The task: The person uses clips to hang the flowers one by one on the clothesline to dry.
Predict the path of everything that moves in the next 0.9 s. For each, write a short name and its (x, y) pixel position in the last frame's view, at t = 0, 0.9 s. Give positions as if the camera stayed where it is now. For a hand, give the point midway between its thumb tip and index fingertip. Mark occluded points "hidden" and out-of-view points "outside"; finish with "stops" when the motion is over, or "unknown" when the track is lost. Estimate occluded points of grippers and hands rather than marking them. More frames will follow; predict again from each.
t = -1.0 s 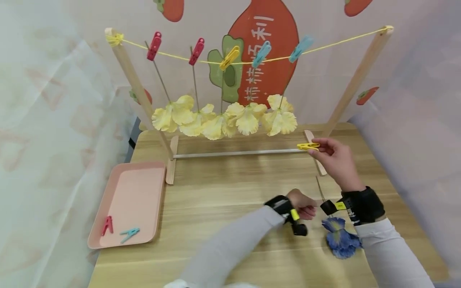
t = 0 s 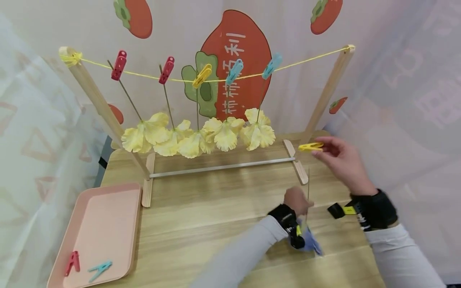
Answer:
yellow clothespin: (311, 147) (328, 49)
right hand: (312, 145) (334, 45)

